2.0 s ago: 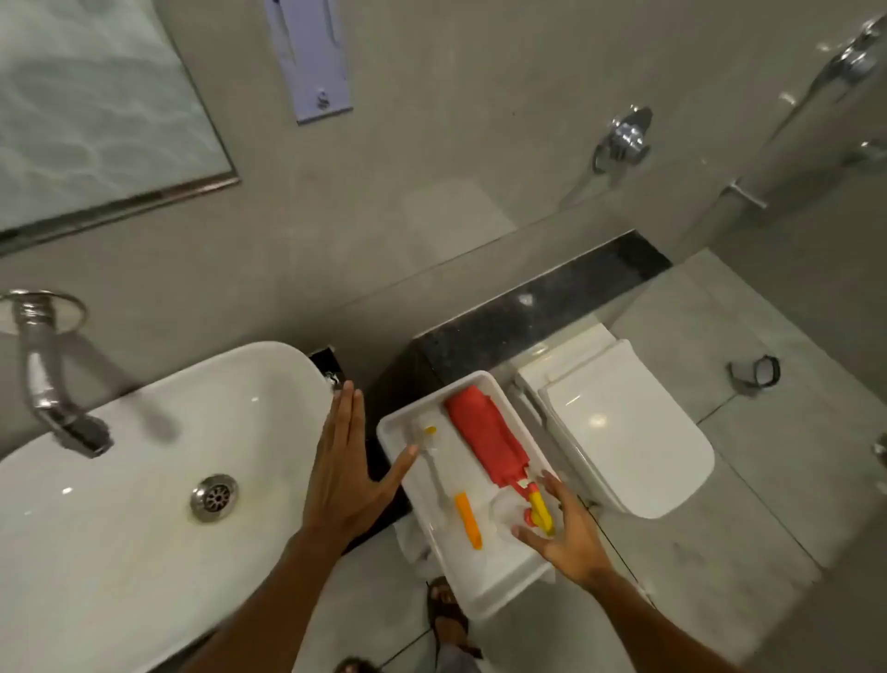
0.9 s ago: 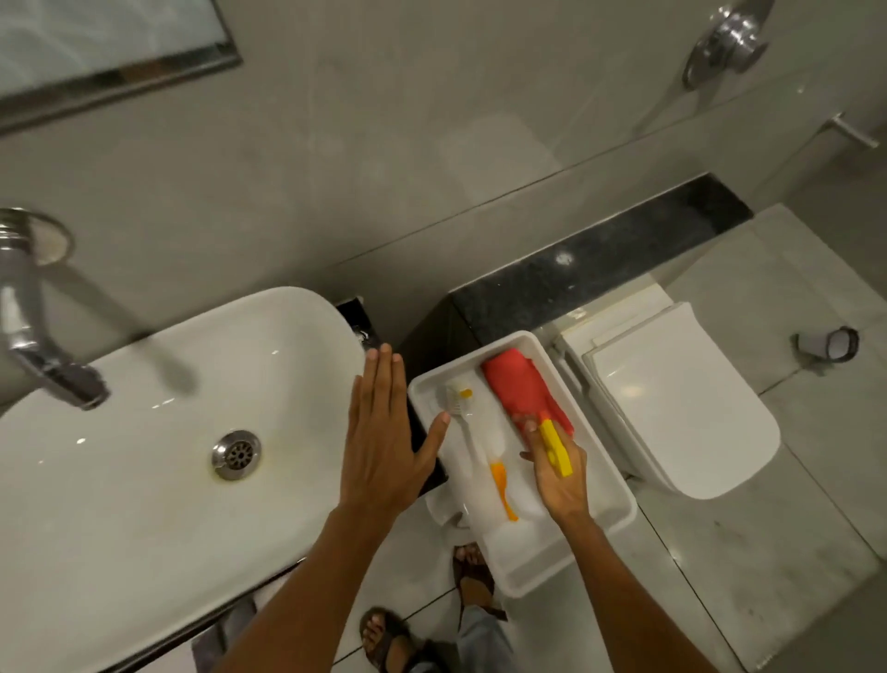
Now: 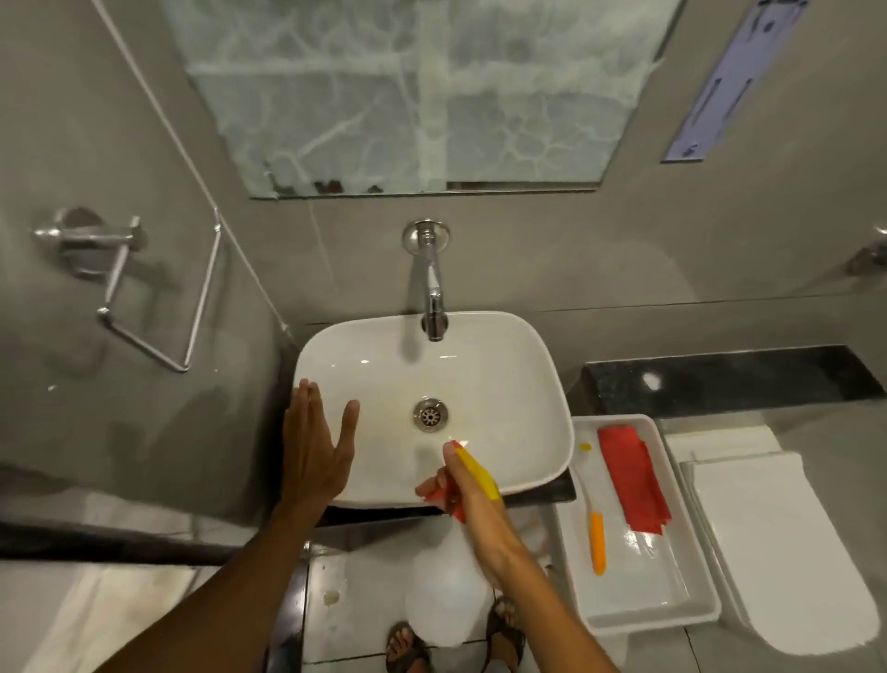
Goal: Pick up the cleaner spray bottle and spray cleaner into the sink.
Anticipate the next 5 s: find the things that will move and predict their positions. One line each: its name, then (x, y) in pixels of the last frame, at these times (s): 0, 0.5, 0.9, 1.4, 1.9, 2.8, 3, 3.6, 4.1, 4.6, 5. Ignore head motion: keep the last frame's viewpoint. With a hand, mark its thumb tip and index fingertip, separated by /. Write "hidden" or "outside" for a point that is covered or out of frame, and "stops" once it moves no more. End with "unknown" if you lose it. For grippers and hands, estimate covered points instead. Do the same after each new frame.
white spray bottle with yellow and red trigger: (450, 562) (422, 547) (466, 523) (467, 600) (409, 518) (500, 587) (450, 588) (421, 475) (508, 522) (578, 558) (686, 533)
left hand: (351, 406)/(310, 383) (343, 412)/(308, 384) (351, 413)/(312, 387) (347, 414)/(311, 387) (346, 415)/(309, 387) (350, 415)/(311, 389) (347, 413)/(306, 389) (335, 410)/(300, 391) (336, 409)/(301, 393) (436, 417)/(407, 387) (611, 438)/(570, 388)
right hand: (453, 445)/(440, 490) (453, 424)/(436, 459) (487, 422)/(481, 442) (462, 472)/(458, 495) (404, 401)/(394, 431) (475, 465)/(470, 483) (426, 463)/(423, 491) (425, 378)/(414, 406) (505, 414)/(499, 437) (582, 471)/(585, 455) (683, 490)/(676, 500)

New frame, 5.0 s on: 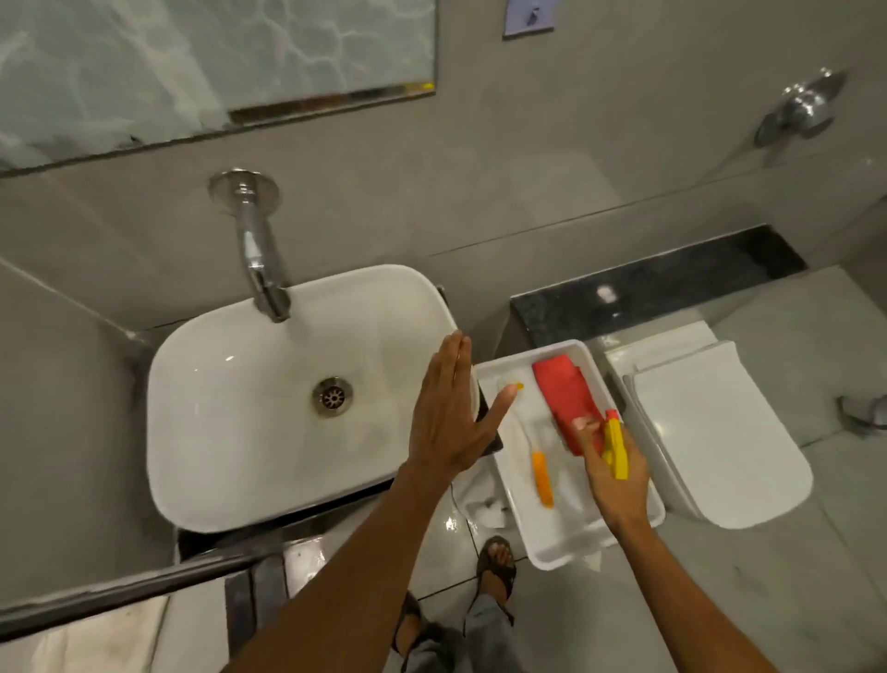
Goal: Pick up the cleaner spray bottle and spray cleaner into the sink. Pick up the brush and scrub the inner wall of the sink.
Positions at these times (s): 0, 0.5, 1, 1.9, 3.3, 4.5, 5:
scrub brush with orange handle: (532, 447) (532, 447) (532, 447) (533, 426) (366, 402) (207, 511) (358, 351)
left hand: (507, 386)/(461, 338) (502, 379)/(469, 331) (503, 380)/(469, 332) (509, 381)/(477, 335) (186, 428)/(157, 415) (179, 430)/(169, 418) (174, 428)/(166, 417)
right hand: (591, 424)/(590, 434) (582, 430)/(587, 432) (600, 470)/(604, 475) (530, 451)/(538, 455) (409, 416)/(420, 417) (300, 522)/(306, 518) (396, 371)/(410, 361)

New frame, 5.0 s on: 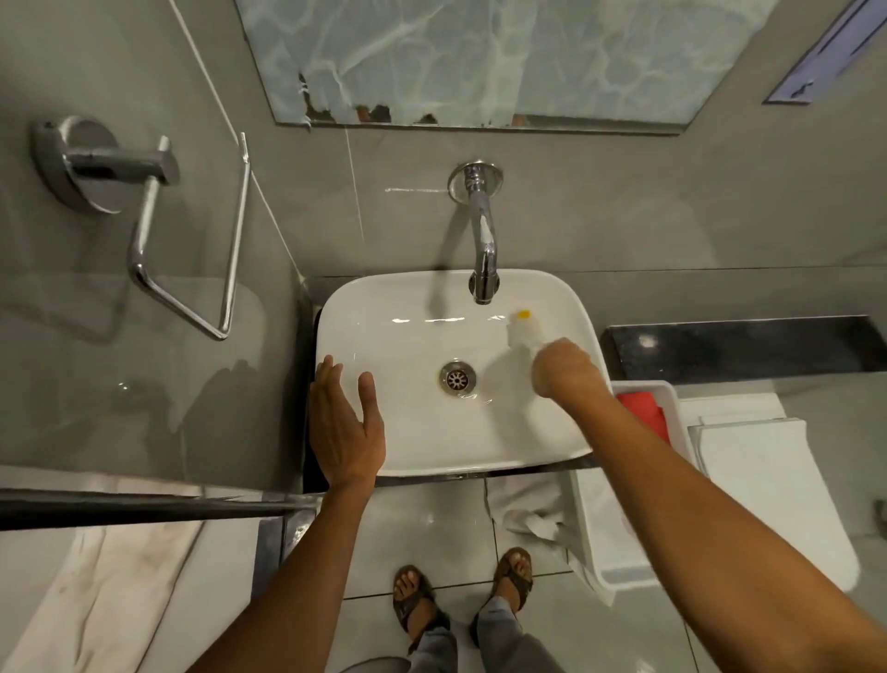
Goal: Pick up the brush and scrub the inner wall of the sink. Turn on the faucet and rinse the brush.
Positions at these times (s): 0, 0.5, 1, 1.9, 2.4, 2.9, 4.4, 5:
scrub brush with orange handle: (536, 347) (443, 480) (501, 412) (527, 420) (537, 432) (531, 413) (525, 420) (563, 425)
left hand: (364, 374)/(337, 362) (377, 378)/(348, 365) (514, 292)/(468, 324) (494, 293)/(473, 302) (491, 292)/(474, 301) (491, 288)/(471, 301) (511, 280)/(480, 300) (485, 272)/(471, 332)
right hand: (550, 372)/(555, 366) (462, 487)/(455, 481) (488, 413)/(499, 430) (501, 416)/(507, 428) (518, 414)/(516, 444) (515, 404)/(523, 425) (509, 410)/(515, 433) (540, 417)/(544, 433)

